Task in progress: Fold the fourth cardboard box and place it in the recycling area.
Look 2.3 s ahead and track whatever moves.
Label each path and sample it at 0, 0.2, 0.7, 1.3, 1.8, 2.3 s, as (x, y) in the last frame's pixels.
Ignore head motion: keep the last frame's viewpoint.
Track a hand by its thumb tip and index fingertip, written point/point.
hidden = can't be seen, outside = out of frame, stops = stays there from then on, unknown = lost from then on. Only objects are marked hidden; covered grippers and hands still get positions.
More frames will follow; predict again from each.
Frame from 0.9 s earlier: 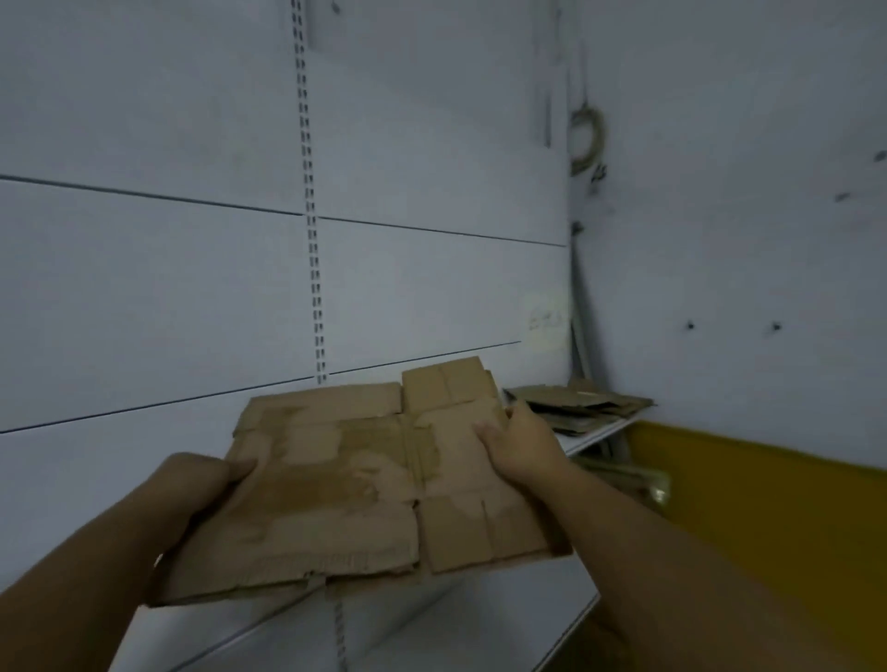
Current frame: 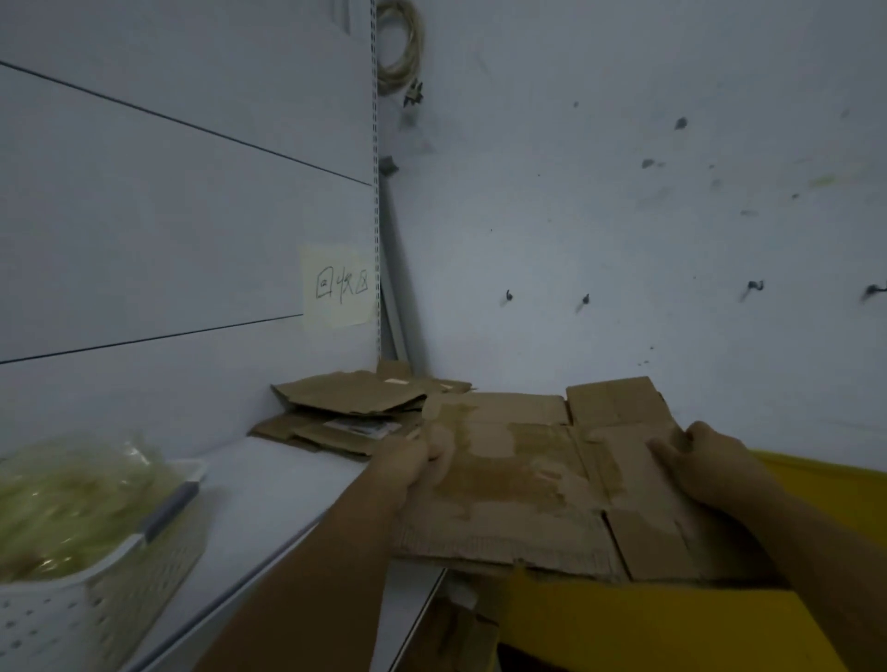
flattened brown cardboard box: (561, 481) (554, 441) (470, 385) (424, 362) (376, 402) (386, 395)
left hand: (436, 431)/(424, 436) (453, 413)/(448, 423) (400, 360)/(396, 371) (369, 347)/(363, 356) (330, 396)/(310, 404) (340, 392)/(325, 399)
right hand: (650, 438)/(689, 435) (626, 403)/(655, 404) (521, 355)/(534, 359) (459, 333)/(466, 339) (397, 372)/(391, 378) (403, 376)/(411, 383)

